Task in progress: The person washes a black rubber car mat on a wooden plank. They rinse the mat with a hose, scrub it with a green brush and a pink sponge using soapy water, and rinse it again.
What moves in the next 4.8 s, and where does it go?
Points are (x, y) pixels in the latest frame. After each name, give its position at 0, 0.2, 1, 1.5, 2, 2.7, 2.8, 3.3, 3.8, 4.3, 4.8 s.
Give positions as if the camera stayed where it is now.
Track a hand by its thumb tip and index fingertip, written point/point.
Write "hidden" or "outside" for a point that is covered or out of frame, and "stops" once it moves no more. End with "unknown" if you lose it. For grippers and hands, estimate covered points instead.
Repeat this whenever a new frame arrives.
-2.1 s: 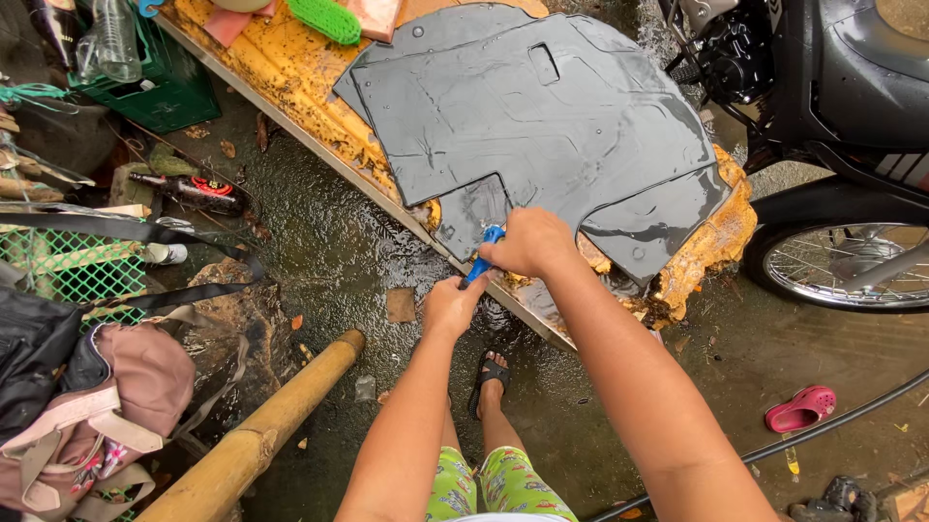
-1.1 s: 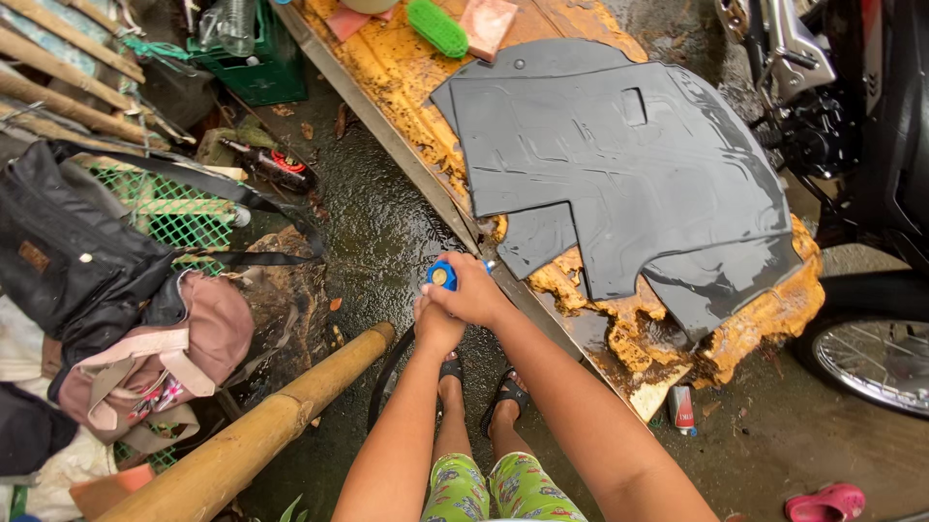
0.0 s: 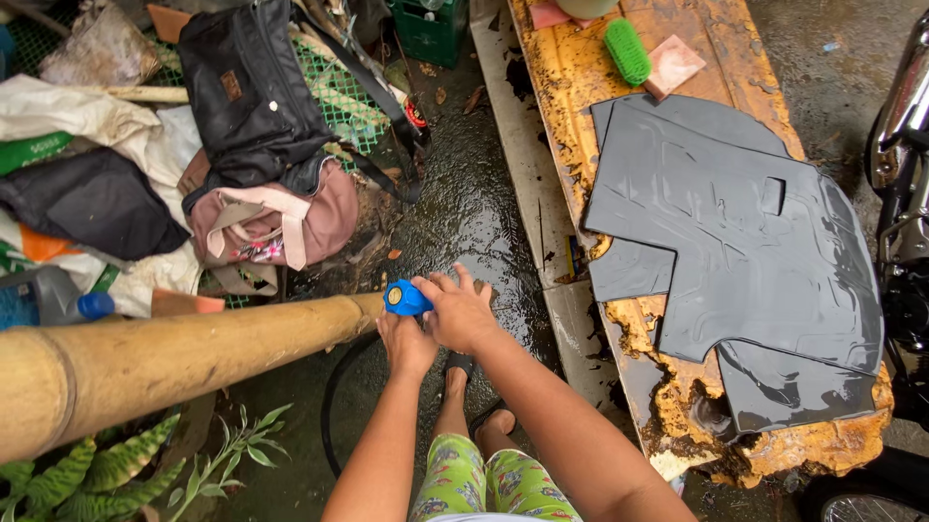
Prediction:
hose with blue spray nozzle: (408, 299) (393, 323) outside stops
black rubber mat with square hole: (737, 232) (737, 232) (737, 232) (737, 232) (737, 232) (737, 232) (737, 232) (708, 261) (719, 317) (749, 344) (757, 343)
left hand: (430, 316)/(415, 295) (423, 332)/(405, 306) (247, 426)/(207, 414) (244, 414)/(201, 403) (450, 408)/(457, 400) (629, 396)/(623, 384) (631, 387)/(624, 376) (614, 371)/(605, 363) (630, 357)/(628, 360) (689, 364)/(682, 354) (707, 325)/(708, 314)
right hand: (431, 318)/(415, 278) (420, 338)/(415, 302) (225, 460)/(275, 400) (300, 433)/(325, 398) (453, 409)/(459, 392) (670, 384)/(665, 377) (675, 371)/(672, 367) (657, 347)/(655, 356) (647, 374)/(632, 376) (842, 449)/(768, 410) (891, 402)/(871, 370)

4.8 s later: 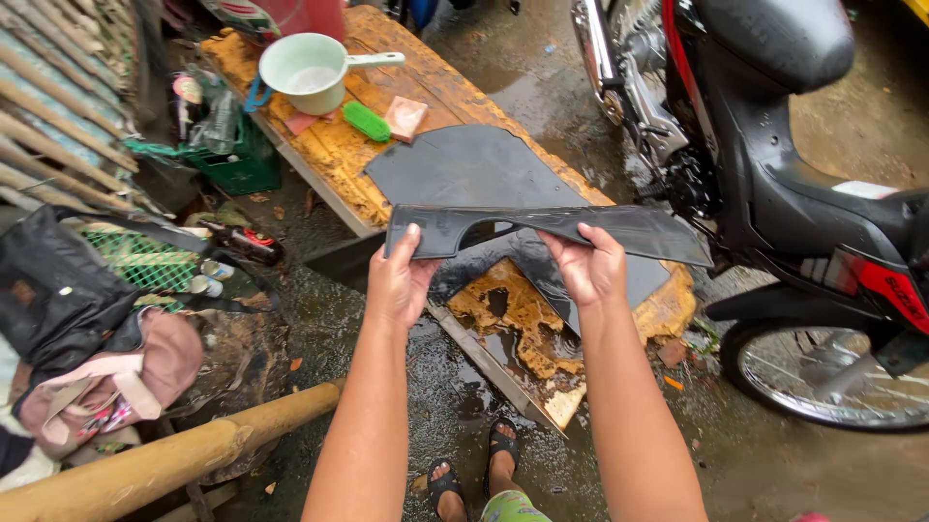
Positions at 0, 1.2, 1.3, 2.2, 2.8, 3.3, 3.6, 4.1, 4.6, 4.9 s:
black rubber mat with square hole: (501, 232) (372, 259) (378, 260) (386, 275) (362, 288) (375, 265) (338, 202) (269, 149) (210, 43) outside
left hand: (412, 228)/(422, 223) (340, 238)/(348, 241) (344, 238)/(353, 242) (332, 238)/(345, 241) (319, 248)/(332, 250) (342, 259)/(342, 241) (319, 301)/(310, 300) (231, 230)/(212, 227) (134, 165)/(131, 153) (158, 136)/(146, 120)
right hand: (584, 224)/(571, 211) (501, 331)/(500, 347) (493, 330)/(495, 356) (454, 344)/(454, 383) (422, 357)/(425, 293) (418, 261)/(414, 260) (412, 216)/(417, 229) (384, 147)/(377, 132) (330, 65)/(336, 48) (317, 14)/(319, 8)

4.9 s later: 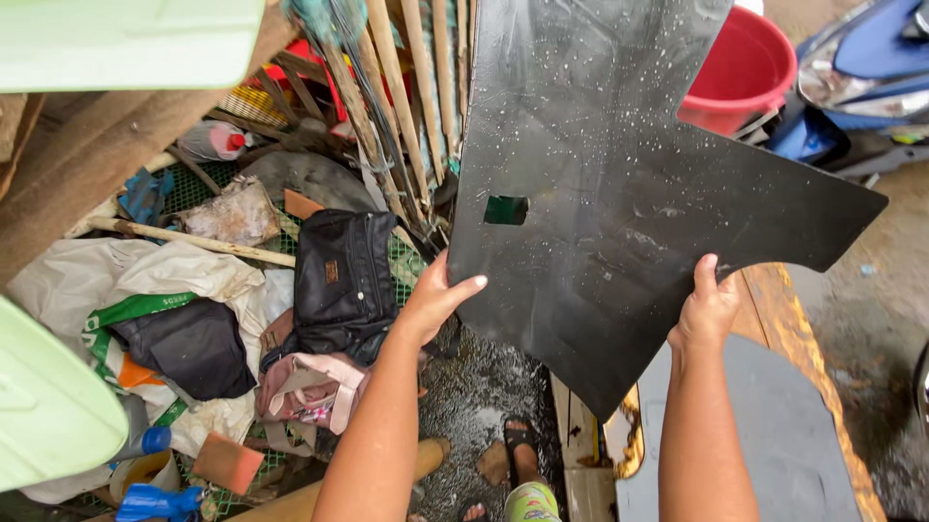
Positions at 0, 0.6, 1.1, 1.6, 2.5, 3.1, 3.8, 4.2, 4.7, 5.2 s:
black rubber mat with square hole: (610, 181) (539, 77) (452, 71) (426, 88) hidden hidden hidden hidden hidden hidden
pale green water dipper: (615, 229) (615, 229) (615, 229) (615, 229) (615, 229) (615, 229) (615, 229) (615, 229) (615, 229) (616, 165)
left hand: (482, 280)/(474, 246) (427, 160)/(412, 149) (385, 136)/(347, 128) (501, 194)/(465, 174) (437, 364)/(416, 349) (510, 402)/(502, 408) (569, 363)/(567, 360) (574, 293)/(572, 292) (583, 245)/(582, 248) (597, 242)/(599, 249)
right hand: (708, 250)/(706, 236) (668, 115)/(672, 103) (610, 92)/(610, 72) (572, 157)/(538, 173) (462, 347)/(450, 354) (577, 414)/(571, 414) (598, 373)/(624, 362) (593, 316)/(614, 306) (623, 237)/(649, 216) (637, 231)/(648, 223)

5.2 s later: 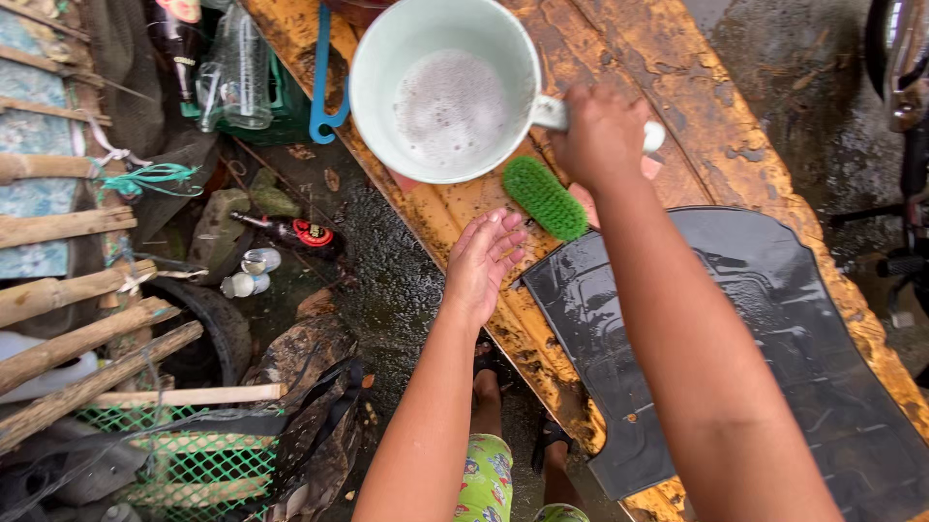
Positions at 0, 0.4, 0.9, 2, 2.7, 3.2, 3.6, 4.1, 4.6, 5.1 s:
pale green water dipper: (444, 90) (426, 110) (481, 165) (738, 308) (482, 139) (449, 164) (450, 186) (518, 183) (496, 182) (513, 113)
green scrub brush: (544, 199) (517, 190) (570, 220) (699, 358) (661, 287) (672, 341) (713, 395) (723, 449) (768, 495) (719, 449)
left hand: (493, 218)/(503, 214) (497, 205)/(505, 206) (504, 284)/(500, 284) (677, 410)/(660, 404) (514, 239)/(499, 236) (496, 248)/(443, 241) (487, 322)/(454, 295) (536, 320)/(522, 287) (508, 330)/(486, 303) (486, 276)/(475, 269)
right hand: (556, 134)/(570, 105) (517, 198)/(529, 196) (543, 230)/(579, 219) (697, 343)/(736, 329) (648, 274)/(686, 250) (655, 328)/(708, 325) (697, 383)/(742, 377) (707, 436)/(756, 430) (752, 478)/(788, 476) (709, 434)/(742, 430)

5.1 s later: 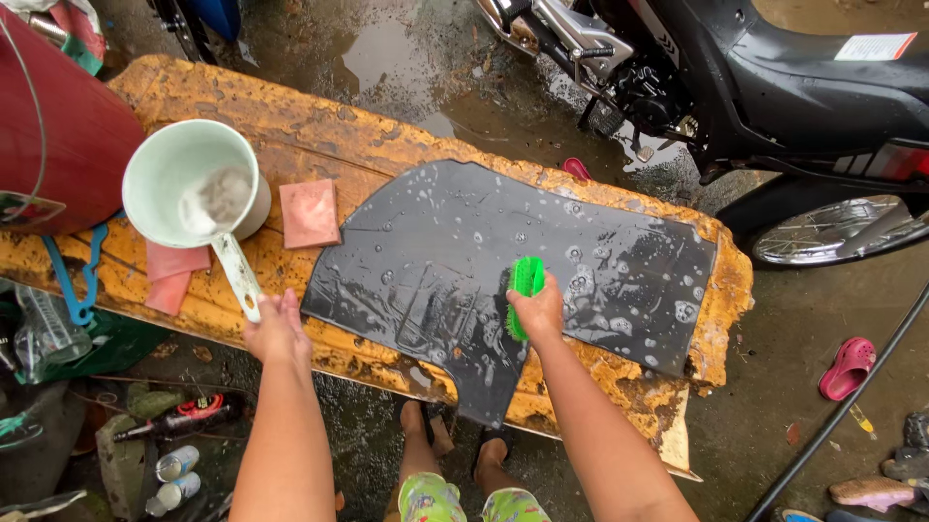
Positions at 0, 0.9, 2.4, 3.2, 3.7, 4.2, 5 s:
pale green water dipper: (193, 183) (185, 164) stops
green scrub brush: (524, 296) (501, 198) (460, 149) (354, 234) (443, 259) (538, 291) (323, 277)
left hand: (262, 295)/(268, 298) (406, 304)/(357, 238) (396, 296)/(326, 247) (391, 313)/(335, 253) (395, 314)/(331, 249) (392, 315)/(332, 246) (334, 311)/(300, 286)
right hand: (510, 291)/(537, 273) (486, 208)/(515, 191) (450, 159)/(471, 131) (344, 252)/(353, 222) (432, 266)/(456, 244) (520, 295)/(551, 277) (321, 296)/(318, 260)

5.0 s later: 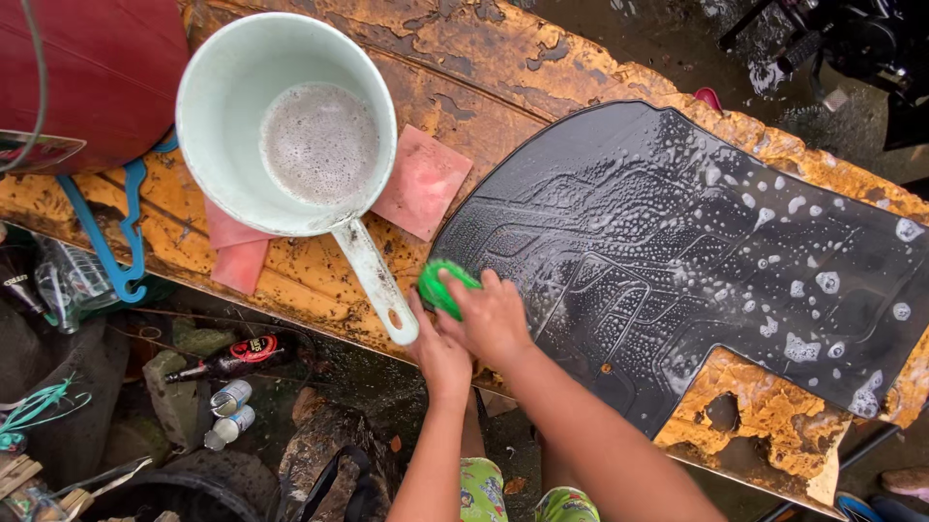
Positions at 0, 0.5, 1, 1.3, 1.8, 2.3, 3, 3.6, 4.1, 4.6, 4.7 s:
green scrub brush: (447, 287) (434, 299) (489, 332) (435, 297) (581, 284) (623, 313) (544, 260) (636, 241) (715, 261) (743, 200) (757, 201)
left hand: (449, 322)/(408, 287) (414, 349)/(398, 320) (414, 354)/(396, 318) (418, 356)/(397, 318) (497, 355)/(439, 306) (535, 348)/(470, 261) (515, 346)/(471, 252) (542, 359)/(486, 259) (693, 338)/(667, 234) (718, 337)/(674, 227) (716, 335)/(673, 226)
right hand: (442, 311)/(442, 265) (428, 327)/(431, 285) (480, 361)/(479, 319) (426, 327)/(429, 286) (557, 290)/(594, 269) (592, 312)/(632, 299) (523, 274)/(554, 243) (620, 254)/(660, 241) (702, 272)/(739, 260) (724, 217)/(761, 197) (742, 217)/(777, 195)

